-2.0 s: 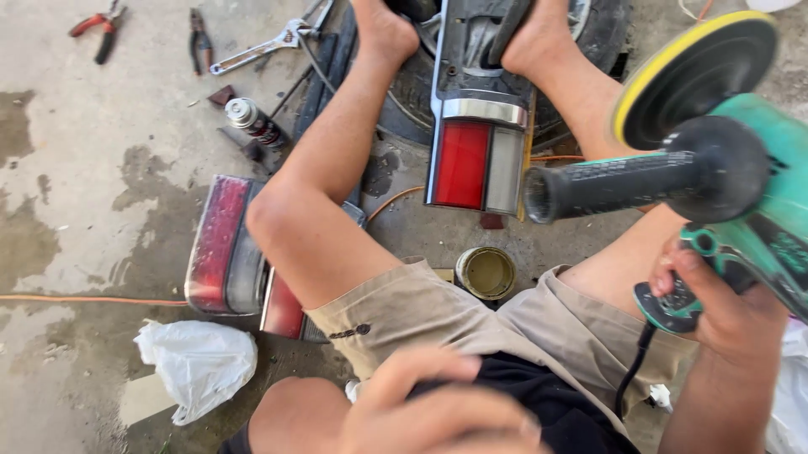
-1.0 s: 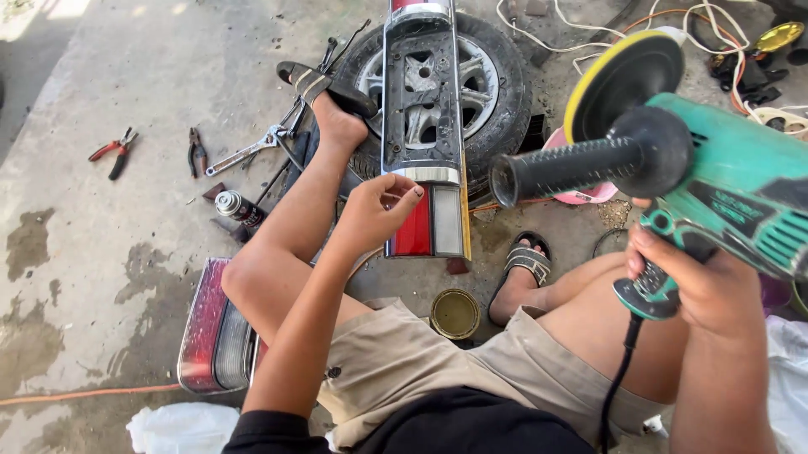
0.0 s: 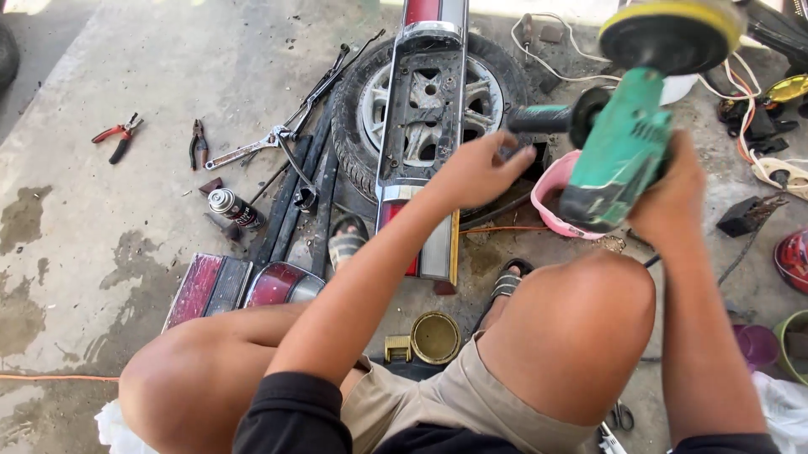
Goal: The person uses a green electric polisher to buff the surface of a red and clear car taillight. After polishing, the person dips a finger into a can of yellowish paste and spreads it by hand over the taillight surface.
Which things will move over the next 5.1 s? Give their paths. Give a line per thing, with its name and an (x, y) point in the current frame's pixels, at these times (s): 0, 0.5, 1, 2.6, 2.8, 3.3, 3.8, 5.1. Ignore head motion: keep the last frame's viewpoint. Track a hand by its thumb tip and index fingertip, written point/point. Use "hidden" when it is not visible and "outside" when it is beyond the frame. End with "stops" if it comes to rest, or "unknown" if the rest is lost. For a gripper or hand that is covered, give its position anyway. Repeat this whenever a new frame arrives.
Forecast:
green electric polisher: (627, 132) (551, 236) (522, 244) (509, 253) stops
long red and clear taillight panel: (423, 113) (423, 113) (423, 113) (415, 100) (405, 53) outside outside (435, 108)
left hand: (534, 153)/(517, 149) (487, 186)/(482, 184) (446, 147)/(438, 146) (372, 125)/(379, 142) (351, 89)/(352, 107) outside outside (395, 133)/(403, 140)
right hand: (620, 165)/(649, 157) (543, 258)/(567, 242) (526, 262)/(538, 251) (454, 118)/(454, 131) (443, 91)/(444, 98) outside outside (474, 122)/(473, 126)

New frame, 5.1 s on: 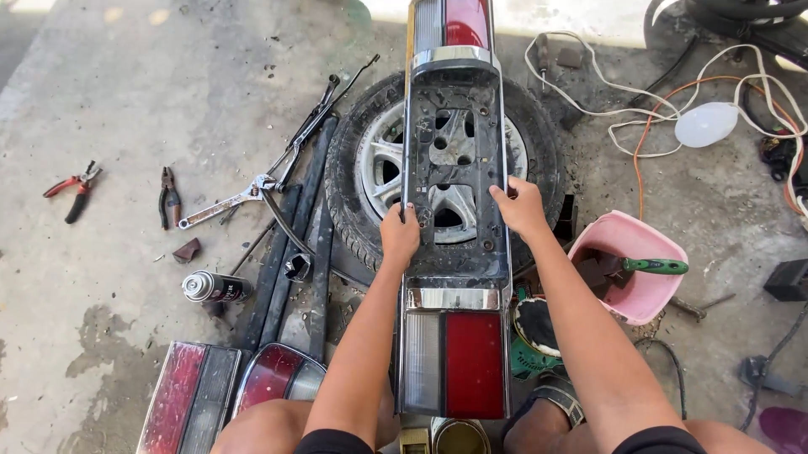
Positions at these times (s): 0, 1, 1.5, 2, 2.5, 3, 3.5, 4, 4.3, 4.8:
long red and clear taillight panel: (452, 174) (454, 184) stops
left hand: (406, 208)/(414, 212) (417, 228)/(406, 222) (394, 246)/(385, 239) (391, 254)/(380, 242) (408, 282)/(402, 279) (401, 305)/(401, 301) (413, 304)/(407, 303) (410, 310)/(406, 307) stops
right hand: (498, 189)/(497, 193) (496, 210)/(511, 190) outside outside (536, 307)/(544, 302) (496, 303)/(500, 291) (493, 313)/(502, 295) (498, 318)/(513, 294) (498, 332)/(505, 296) (499, 337)/(508, 300)

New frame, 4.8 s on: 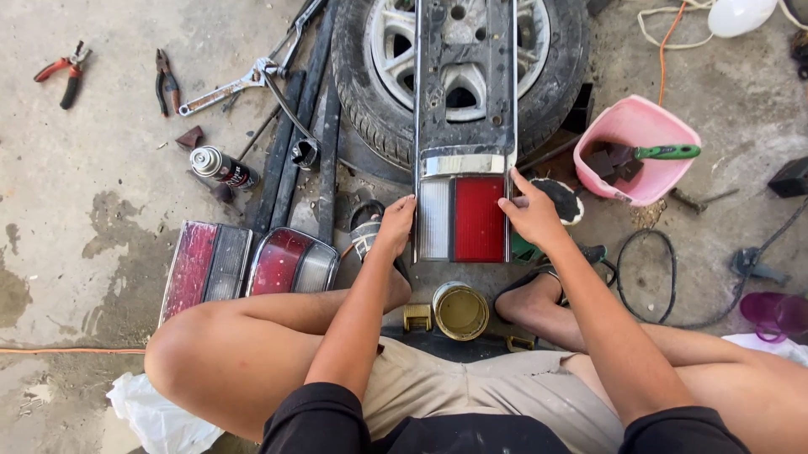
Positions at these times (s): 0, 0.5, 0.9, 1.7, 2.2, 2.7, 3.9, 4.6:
long red and clear taillight panel: (465, 61) (463, 63) (467, 106) (471, 160) (470, 160) stops
open can of yellowish paste: (460, 310) (460, 310) (460, 310) (469, 287) stops
left hand: (408, 196)/(412, 195) (417, 201)/(409, 203) (418, 200)/(413, 201) (426, 202)/(422, 208) (423, 203)/(420, 207) (424, 197)/(420, 201) stops
right hand: (500, 202)/(512, 170) (504, 234)/(497, 226) (475, 295)/(483, 290) (470, 305)/(473, 308) (468, 302)/(469, 299) (478, 294)/(470, 286) (499, 234)/(495, 213) (493, 234)/(488, 213)

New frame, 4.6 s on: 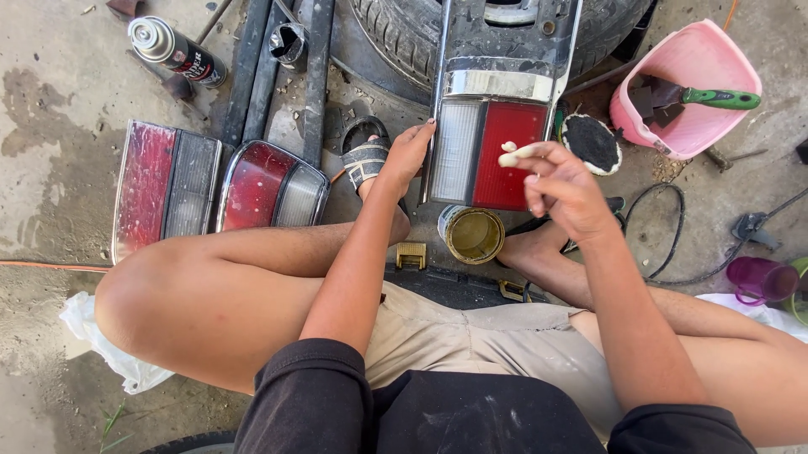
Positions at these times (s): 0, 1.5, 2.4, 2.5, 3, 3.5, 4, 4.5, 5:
long red and clear taillight panel: (501, 69) (502, 66) (508, 28) (508, 24) (507, 33) (508, 35) stops
left hand: (434, 117)/(428, 125) (417, 114)/(421, 123) (425, 118)/(420, 126) (424, 118)/(421, 126) (422, 118)/(425, 125) (429, 113)/(430, 123) stops
right hand: (527, 180)/(525, 153) (464, 214)/(452, 186) (520, 183)/(521, 155) (520, 195)/(517, 176) (517, 202)/(518, 178) (515, 198)/(519, 169) (513, 217)/(512, 193) (510, 209)/(510, 182) (511, 221)/(516, 188)

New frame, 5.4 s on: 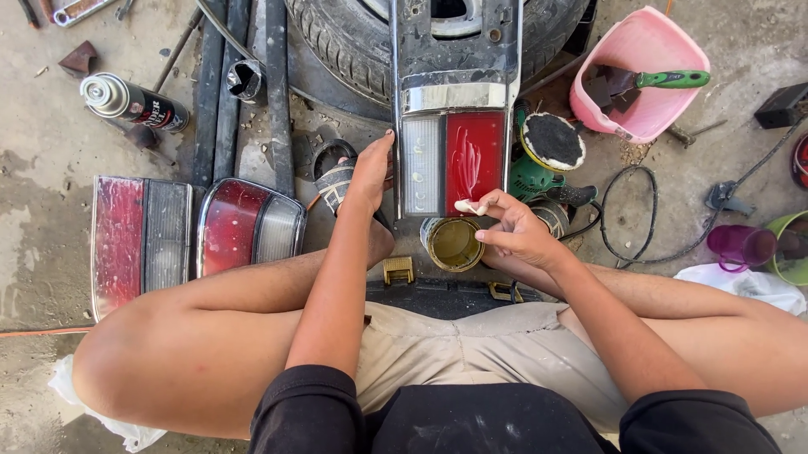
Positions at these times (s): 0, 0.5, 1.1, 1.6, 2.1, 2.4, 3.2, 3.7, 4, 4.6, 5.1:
long red and clear taillight panel: (456, 57) (459, 53) (456, 50) (456, 53) (456, 53) (457, 52) (455, 57) (455, 63) (455, 66) (457, 42) (456, 38)
right hand: (476, 237)/(479, 211) (493, 206)/(501, 181) (506, 156)/(502, 122) (502, 185)/(492, 150) (507, 159)/(495, 126) (516, 144)/(503, 113) (508, 166)/(494, 142) (513, 186)/(495, 168) (498, 222)/(482, 204) (478, 179)/(461, 155) (470, 151)/(454, 123)

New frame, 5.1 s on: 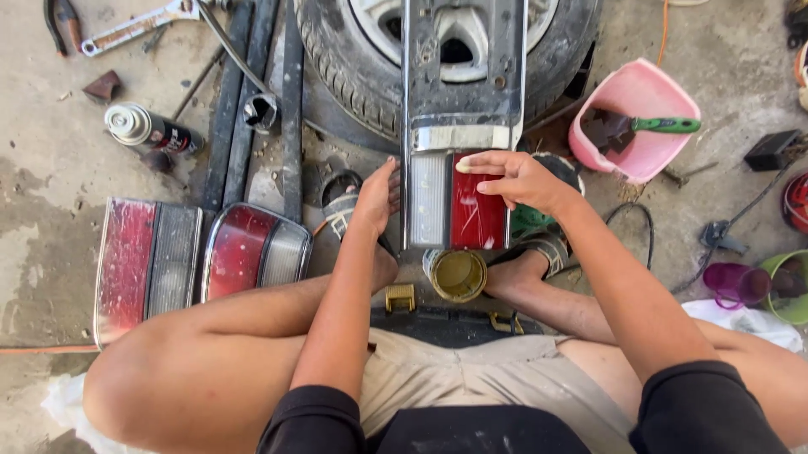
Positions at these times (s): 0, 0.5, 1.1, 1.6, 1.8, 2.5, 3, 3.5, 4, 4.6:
long red and clear taillight panel: (463, 82) (462, 84) (462, 86) (463, 87) (461, 87) (461, 95) stops
right hand: (476, 188)/(461, 162) (482, 244)/(465, 219) (497, 197)/(486, 166) (498, 192)/(489, 161) (481, 213)/(466, 187) (473, 248)/(450, 223) (489, 277)/(465, 251) (506, 271)/(490, 247) (507, 239)/(494, 207) (488, 218)/(479, 181)

